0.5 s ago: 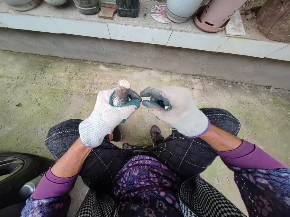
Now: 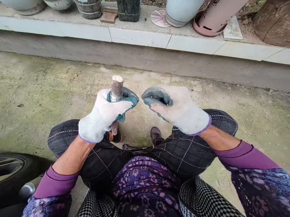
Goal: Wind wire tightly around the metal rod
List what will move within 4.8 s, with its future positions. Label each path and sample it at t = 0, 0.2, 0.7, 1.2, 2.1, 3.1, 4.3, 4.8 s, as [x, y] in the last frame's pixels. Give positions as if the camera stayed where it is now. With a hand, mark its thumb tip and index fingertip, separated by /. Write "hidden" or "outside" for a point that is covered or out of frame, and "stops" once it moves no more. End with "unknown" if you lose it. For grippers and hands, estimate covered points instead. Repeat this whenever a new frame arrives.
rod wrapped with silver wire: [116, 98] [117, 97] [113, 95] [122, 77] [122, 77] [136, 73] [121, 76] [133, 64]
left hand: [134, 103]/[133, 100] [135, 103]/[135, 99] [134, 99]/[130, 96] [134, 85]/[133, 84] [140, 56]/[137, 58] [148, 77]/[147, 73] [132, 63]/[131, 58] [139, 58]/[134, 58]
right hand: [148, 101]/[142, 101] [151, 101]/[145, 100] [151, 99]/[146, 97] [154, 71]/[149, 55] [129, 79]/[131, 75] [140, 87]/[140, 79] [156, 76]/[152, 69] [143, 83]/[141, 74]

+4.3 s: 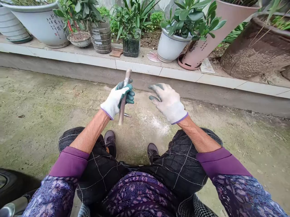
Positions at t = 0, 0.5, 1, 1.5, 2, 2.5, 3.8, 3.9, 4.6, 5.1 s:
rod wrapped with silver wire: [124, 95] [134, 88] [145, 91] [147, 89] [149, 91] [151, 107] [156, 106] [156, 100] [153, 114] [161, 95]
left hand: [134, 87]/[133, 84] [139, 84]/[135, 83] [130, 85]/[128, 78] [135, 88]/[135, 89] [135, 95]/[138, 97] [137, 111]/[140, 112] [142, 113]/[143, 114] [142, 110]/[144, 111] [137, 112]/[140, 112] [142, 105]/[145, 106]
right hand: [151, 97]/[148, 92] [141, 102]/[140, 95] [144, 98]/[145, 99] [150, 96]/[149, 94] [151, 96]/[149, 98] [157, 111]/[157, 112] [160, 110]/[160, 110] [159, 106]/[158, 105] [158, 121]/[155, 119] [166, 102]/[157, 103]

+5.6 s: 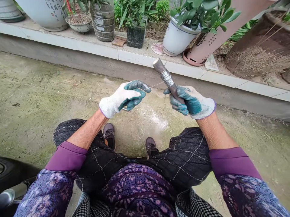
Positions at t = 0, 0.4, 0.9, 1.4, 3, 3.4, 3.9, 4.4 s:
rod wrapped with silver wire: [170, 84] [169, 84] [169, 84] [157, 113] hidden [156, 110] [157, 102] [157, 104]
left hand: [145, 95]/[148, 91] [145, 92]/[146, 89] [144, 94]/[146, 93] [144, 103]/[147, 105] [147, 109]/[149, 108] [145, 106]/[148, 106] [146, 105]/[146, 105] [146, 104]/[149, 105]
right hand: [175, 91]/[165, 94] [175, 91]/[165, 94] [174, 92]/[163, 94] [163, 118]/[160, 119] unknown

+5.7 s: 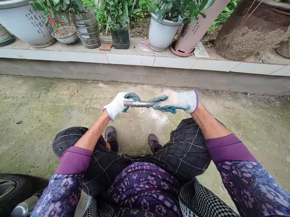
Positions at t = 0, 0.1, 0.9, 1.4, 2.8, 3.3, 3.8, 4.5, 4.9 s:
rod wrapped with silver wire: [148, 104] [147, 109] [149, 100] [149, 106] hidden [149, 98] [149, 102] [149, 108] [151, 99]
left hand: [136, 102]/[139, 102] [135, 103]/[138, 103] [139, 105]/[142, 106] [136, 106]/[140, 105] [141, 105]/[142, 105] [139, 103]/[141, 104] [140, 104]/[142, 104] [138, 105]/[140, 104] [141, 104]/[142, 104]

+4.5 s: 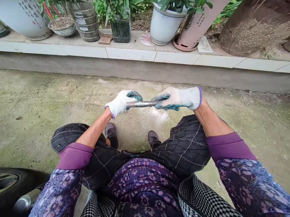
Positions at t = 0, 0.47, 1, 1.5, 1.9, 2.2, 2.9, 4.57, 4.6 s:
rod wrapped with silver wire: [150, 104] [152, 95] [151, 95] [152, 84] [152, 75] [144, 68] [144, 80] hidden hidden
left hand: [138, 101]/[141, 101] [141, 100]/[142, 100] [139, 100]/[142, 99] [140, 100]/[141, 100] [135, 87]/[140, 86] [132, 78]/[138, 69] [132, 85]/[134, 87] [136, 88]/[138, 90] [137, 87]/[138, 88]
right hand: [155, 109]/[154, 108] [157, 100]/[157, 101] [154, 101]/[153, 100] unknown

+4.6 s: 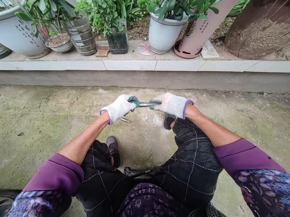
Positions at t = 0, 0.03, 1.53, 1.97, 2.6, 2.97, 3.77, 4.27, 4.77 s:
rod wrapped with silver wire: hidden hidden [154, 90] [149, 101] [148, 98] [147, 114] [149, 101] [151, 91] [146, 110]
left hand: [136, 106]/[138, 108] [137, 105]/[138, 106] [135, 100]/[139, 99] [136, 105]/[138, 105] [138, 97]/[137, 98] [137, 103]/[138, 103] [140, 100]/[141, 100] [141, 103]/[144, 102] [136, 110]/[139, 110]

